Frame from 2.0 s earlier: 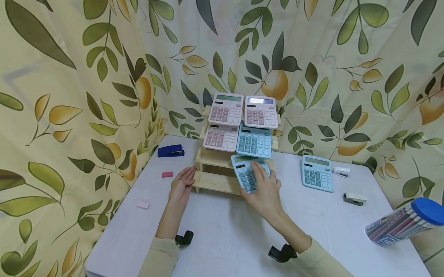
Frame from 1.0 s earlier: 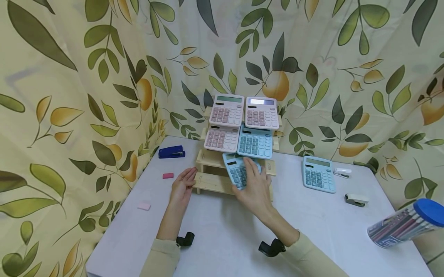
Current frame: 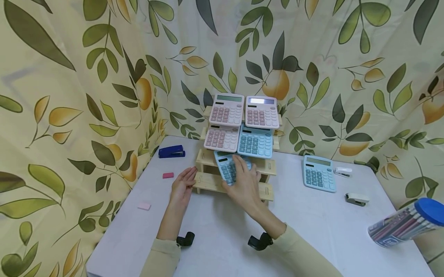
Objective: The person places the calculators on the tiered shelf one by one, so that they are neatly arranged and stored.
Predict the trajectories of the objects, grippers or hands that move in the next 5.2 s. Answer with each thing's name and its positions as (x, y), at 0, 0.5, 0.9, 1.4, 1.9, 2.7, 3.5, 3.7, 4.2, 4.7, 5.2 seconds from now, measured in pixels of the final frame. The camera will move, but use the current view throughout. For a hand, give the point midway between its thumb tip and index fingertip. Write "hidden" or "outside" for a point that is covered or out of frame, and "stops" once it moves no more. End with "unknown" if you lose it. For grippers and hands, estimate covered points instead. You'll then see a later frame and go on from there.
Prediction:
light blue calculator: (234, 166) (230, 164) (228, 162) (225, 162) (222, 161) (223, 160) (219, 159) stops
right hand: (236, 168) (230, 166) (227, 164) (223, 163) (220, 166) (219, 163) (217, 168) (219, 169) (229, 174) (248, 177) (277, 168)

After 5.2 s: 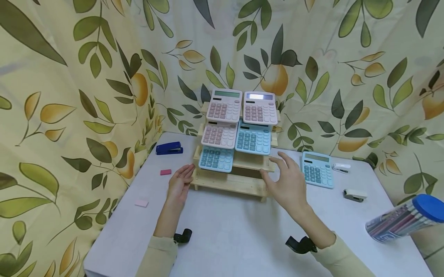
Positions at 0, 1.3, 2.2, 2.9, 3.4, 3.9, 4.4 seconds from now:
right hand: (275, 166) (324, 163) (323, 169) (319, 170) stops

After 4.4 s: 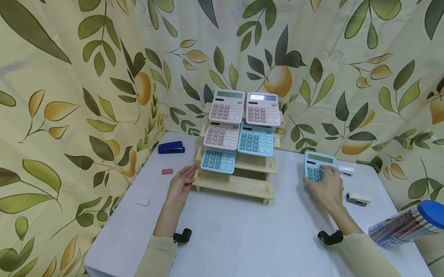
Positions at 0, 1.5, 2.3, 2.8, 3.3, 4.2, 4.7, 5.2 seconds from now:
light blue calculator: (321, 169) (318, 169) (317, 172) (314, 173) (310, 174) (300, 176) (294, 177) (287, 179)
right hand: (321, 172) (319, 174) (318, 176) (315, 178) (312, 180) (302, 183) (296, 185) (289, 186)

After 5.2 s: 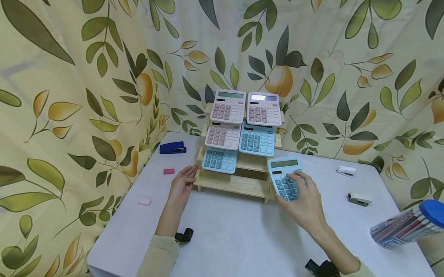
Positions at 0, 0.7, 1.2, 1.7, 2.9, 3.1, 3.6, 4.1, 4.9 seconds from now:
light blue calculator: (288, 178) (281, 177) (275, 176) (270, 174) (264, 171) (262, 170) (259, 167) (257, 165) (254, 165)
right hand: (291, 185) (284, 184) (279, 183) (274, 181) (266, 177) (264, 177) (261, 171) (257, 170) (257, 173)

